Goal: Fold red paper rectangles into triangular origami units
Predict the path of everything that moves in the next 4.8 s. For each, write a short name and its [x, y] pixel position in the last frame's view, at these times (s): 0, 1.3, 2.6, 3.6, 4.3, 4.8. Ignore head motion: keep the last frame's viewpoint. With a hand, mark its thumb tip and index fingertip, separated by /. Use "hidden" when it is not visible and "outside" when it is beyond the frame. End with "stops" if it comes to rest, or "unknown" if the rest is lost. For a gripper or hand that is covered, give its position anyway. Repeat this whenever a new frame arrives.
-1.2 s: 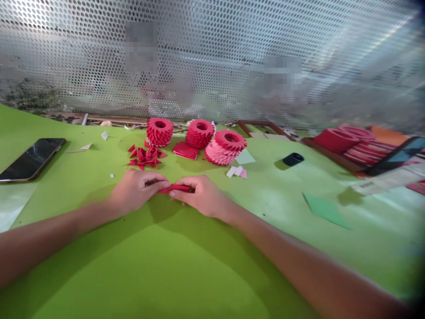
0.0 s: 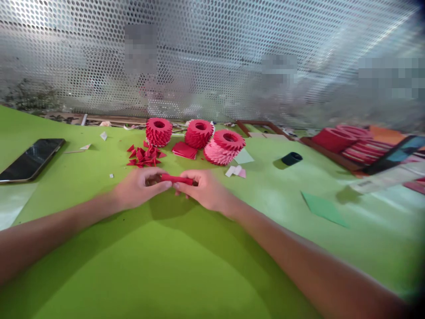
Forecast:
red origami paper piece: [177, 180] [171, 174] [167, 199] [171, 191] [170, 187] [169, 187]
left hand: [170, 182]/[168, 183] [166, 175]/[160, 186] [169, 187]/[167, 195] [169, 189]/[170, 191] [168, 185]/[167, 187] [168, 184]/[168, 186]
right hand: [173, 184]/[175, 191] [183, 184]/[184, 185] [175, 202]/[164, 202] [173, 191]/[175, 198] [174, 185]/[172, 186] [172, 186]/[170, 186]

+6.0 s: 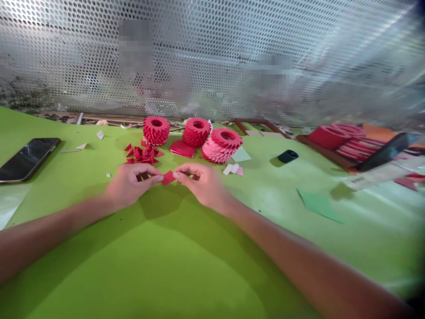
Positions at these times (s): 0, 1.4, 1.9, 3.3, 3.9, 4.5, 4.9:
red origami paper piece: [168, 178] [169, 178] [169, 183] [169, 177] [168, 180] [173, 186] [175, 177]
left hand: [164, 176]/[161, 180] [164, 178]/[161, 179] [167, 184]/[164, 185] [163, 179]/[162, 187] [168, 179]/[164, 188] [167, 189]/[167, 190] [167, 187]/[167, 189]
right hand: [174, 173]/[172, 178] [172, 175]/[170, 180] [170, 182]/[169, 187] [168, 185]/[171, 167] [170, 184]/[170, 175] [168, 199]/[165, 179] [172, 181]/[169, 178]

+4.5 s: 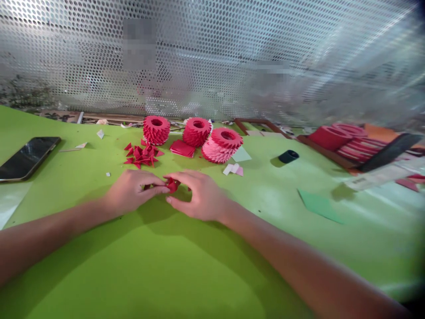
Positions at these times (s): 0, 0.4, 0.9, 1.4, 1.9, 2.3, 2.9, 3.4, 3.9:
red origami paper piece: [172, 185] [174, 176] [169, 189] [169, 189] [172, 188] [172, 188] [171, 189] [173, 188] [168, 180]
left hand: [166, 189]/[166, 190] [166, 186]/[166, 188] [164, 196]/[168, 191] [162, 199]/[167, 197] [162, 203]/[171, 192] [163, 207]/[173, 196] [166, 206]/[171, 196] [164, 201]/[172, 198] [160, 189]/[155, 192]
right hand: [167, 199]/[164, 178] [171, 180]/[168, 177] [175, 192]/[172, 192] [175, 191]/[175, 191] [173, 186]/[176, 185] [173, 185]/[176, 184] [173, 185]/[176, 184] [178, 179]/[176, 175] [173, 185]/[176, 184]

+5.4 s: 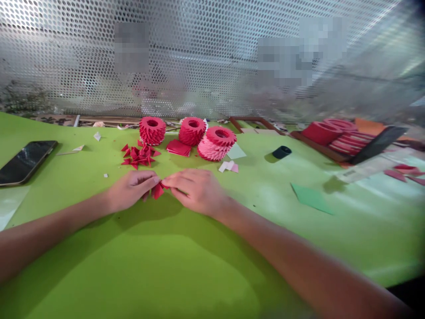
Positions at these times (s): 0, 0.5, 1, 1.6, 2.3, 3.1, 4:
right hand: [170, 187]/[162, 187] [161, 188]/[166, 197] [161, 186]/[168, 194] [161, 187]/[165, 199] [161, 188]/[164, 196] [162, 188]/[166, 198] [161, 192]/[162, 198]

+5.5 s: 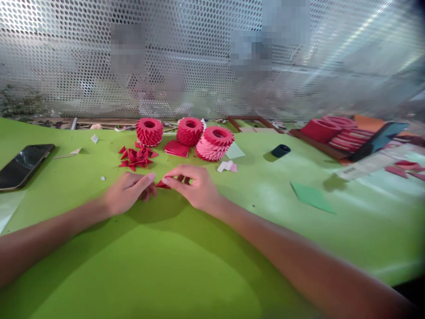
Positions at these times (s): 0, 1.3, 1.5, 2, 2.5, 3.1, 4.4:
left hand: [157, 176]/[153, 198] [153, 179]/[154, 181] [154, 181]/[154, 184] [154, 184]/[155, 185] [154, 183]/[155, 185] [161, 180]/[159, 183] [161, 184]/[157, 195]
right hand: [163, 180]/[162, 182] [161, 196]/[157, 195] [162, 196]/[156, 196] [160, 201]/[158, 199] [159, 198]/[159, 195] [160, 188]/[166, 175] [160, 177]/[162, 189]

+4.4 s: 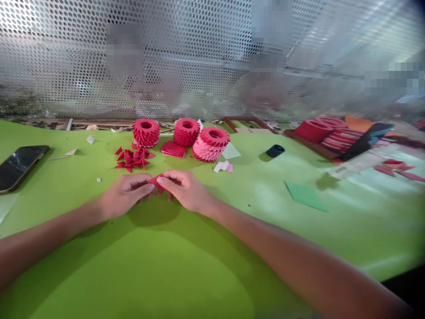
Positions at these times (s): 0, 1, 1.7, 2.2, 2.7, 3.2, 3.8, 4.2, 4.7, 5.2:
red origami paper piece: [157, 183] [159, 186] [159, 186] [160, 186] [161, 191] [162, 192] [162, 191] [160, 188] stops
left hand: [157, 185]/[153, 196] [157, 187]/[154, 198] [157, 188]/[156, 200] [158, 188]/[156, 200] [158, 188]/[154, 199] [158, 189]/[150, 201] [154, 194]/[160, 186] [152, 188]/[150, 191] [153, 185]/[147, 195] [153, 186]/[149, 196]
right hand: [156, 178]/[159, 190] [158, 183]/[162, 194] [158, 183]/[163, 193] [158, 185]/[161, 194] [160, 190]/[165, 200] [160, 191]/[166, 200] [160, 190]/[163, 199] [161, 192]/[165, 197] [164, 175]/[163, 188] [159, 179]/[167, 193]

